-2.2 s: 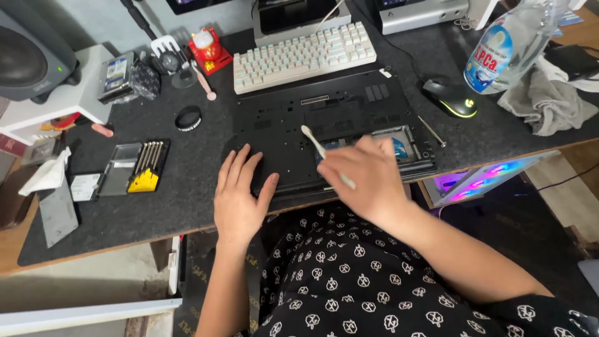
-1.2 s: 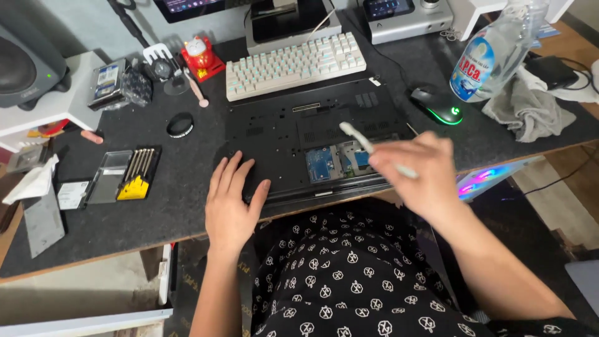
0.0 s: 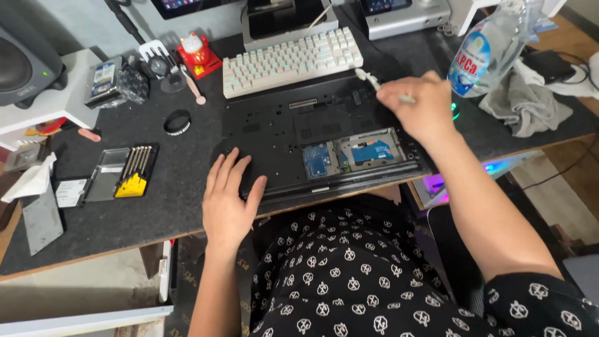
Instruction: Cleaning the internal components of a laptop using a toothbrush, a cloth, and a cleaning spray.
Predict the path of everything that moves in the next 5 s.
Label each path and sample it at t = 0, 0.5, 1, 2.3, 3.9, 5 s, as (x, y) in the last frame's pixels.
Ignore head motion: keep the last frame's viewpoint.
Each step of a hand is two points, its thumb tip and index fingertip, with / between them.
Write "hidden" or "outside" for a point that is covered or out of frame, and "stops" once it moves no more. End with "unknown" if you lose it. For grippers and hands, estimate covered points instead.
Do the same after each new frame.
white toothbrush: (382, 90) (390, 94) (427, 166) (163, 174) (174, 148) (174, 148)
grey cleaning cloth: (528, 107) (528, 107) (528, 107) (528, 107) hidden (324, 182)
left hand: (264, 178)/(248, 159) (265, 177)/(249, 159) (265, 186)/(262, 177) (181, 177)/(167, 157) (264, 161)/(269, 136) (342, 174)/(340, 173)
right hand: (381, 93)/(380, 92) (387, 101)/(387, 100) (425, 163)/(424, 167) (478, 121)/(499, 106) unknown

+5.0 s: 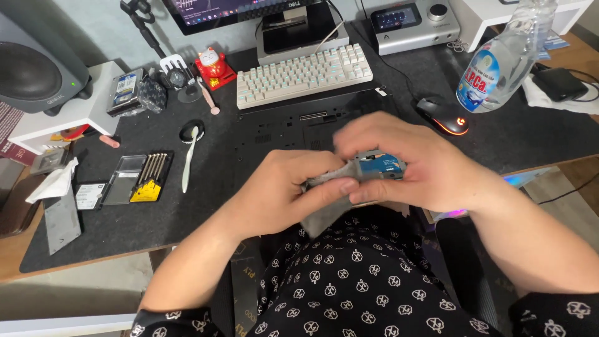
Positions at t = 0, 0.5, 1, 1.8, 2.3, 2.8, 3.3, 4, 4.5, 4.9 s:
grey cleaning cloth: (332, 195) (356, 152) (323, 61) (335, 151) (338, 151) (341, 154) (346, 154) (324, 142) (354, 272) (368, 225)
left hand: (350, 187)/(348, 185) (243, 120)/(260, 107) (209, 55)/(204, 73) (271, 145)/(271, 142) (282, 148)/(279, 141) (292, 149)/(283, 151) (269, 146)/(269, 145) (231, 136)/(233, 133) (287, 219)/(274, 191) (349, 180)/(359, 142)
right hand: (355, 198)/(347, 156) (405, 81)/(422, 73) unknown

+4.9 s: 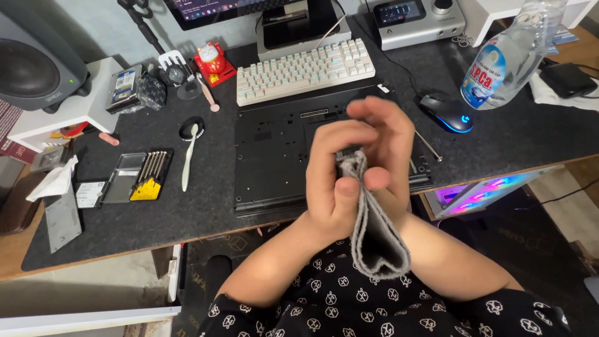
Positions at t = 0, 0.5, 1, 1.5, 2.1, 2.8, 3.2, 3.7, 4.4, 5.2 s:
grey cleaning cloth: (374, 229) (344, 142) (328, 97) (323, 150) (372, 86) (383, 98) (379, 109) (387, 137) (352, 159) (388, 161)
left hand: (355, 183)/(364, 142) (370, 142)/(330, 127) (319, 92)/(300, 88) (305, 145)/(304, 129) (273, 174)/(264, 148) (287, 202)/(276, 161) (292, 207)/(275, 162) (293, 206)/(275, 163) (293, 204)/(275, 162) (294, 201)/(274, 161)
right hand: (377, 181)/(378, 102) (365, 173)/(345, 122) (351, 102)/(354, 85) (338, 143)/(326, 129) (381, 100)/(369, 90) (399, 110)/(379, 97) (385, 114)/(378, 107) (396, 137)/(396, 140) (352, 158)/(353, 157) (397, 161)/(401, 159)

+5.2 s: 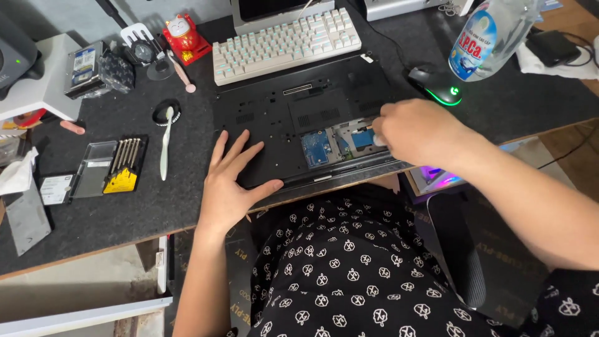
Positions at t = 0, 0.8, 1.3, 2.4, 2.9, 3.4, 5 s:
grey cleaning cloth: (378, 139) (380, 156) (382, 169) (463, 130) (546, 79) stops
clear spray bottle with blue label: (492, 37) (492, 37) (492, 37) (492, 37) (492, 37) (524, 18) (416, 211)
left hand: (283, 184)/(260, 144) (284, 185)/(261, 144) (284, 185)/(261, 145) (279, 182)/(262, 145) (278, 183)/(263, 148) (282, 183)/(260, 145) (238, 152)/(244, 146)
right hand: (387, 139)/(390, 137) (376, 123)/(381, 121) (341, 152)/(347, 155) (433, 107)/(424, 105) outside outside (348, 181)/(359, 180)

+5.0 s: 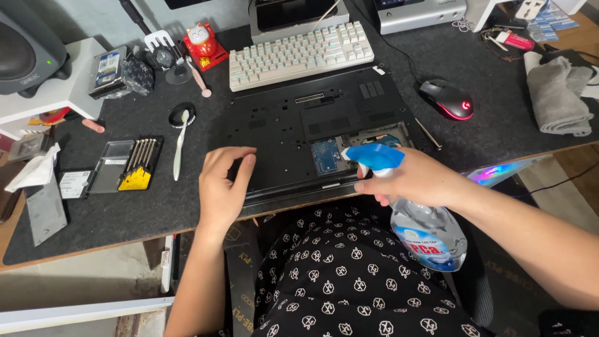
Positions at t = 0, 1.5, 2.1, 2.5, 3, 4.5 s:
white toothbrush: (180, 144) (172, 148) (273, 156) (344, 172) (345, 176) (368, 159)
clear spray bottle with blue label: (423, 223) hidden (498, 59) stops
left hand: (250, 157)/(255, 151) (173, 162)/(167, 153) (258, 183)/(273, 178) (357, 232)/(347, 210) (267, 173)/(258, 163) (287, 190)/(266, 156)

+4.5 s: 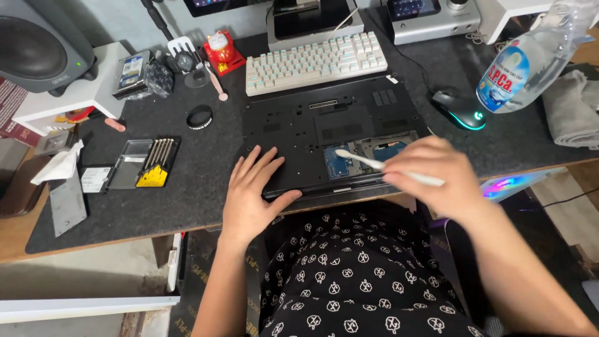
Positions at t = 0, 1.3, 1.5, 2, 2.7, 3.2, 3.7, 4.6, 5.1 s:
white toothbrush: (386, 167) (387, 177) (382, 173) (369, 171) (346, 214) (369, 170) (389, 155) (390, 168) (387, 187)
right hand: (386, 174)/(381, 173) (388, 179)/(384, 179) (382, 179)/(380, 179) (373, 177)/(371, 180) (333, 221)/(344, 221) (373, 180)/(374, 175) (396, 165)/(390, 156) (391, 174)/(391, 178) (379, 188)/(378, 196)

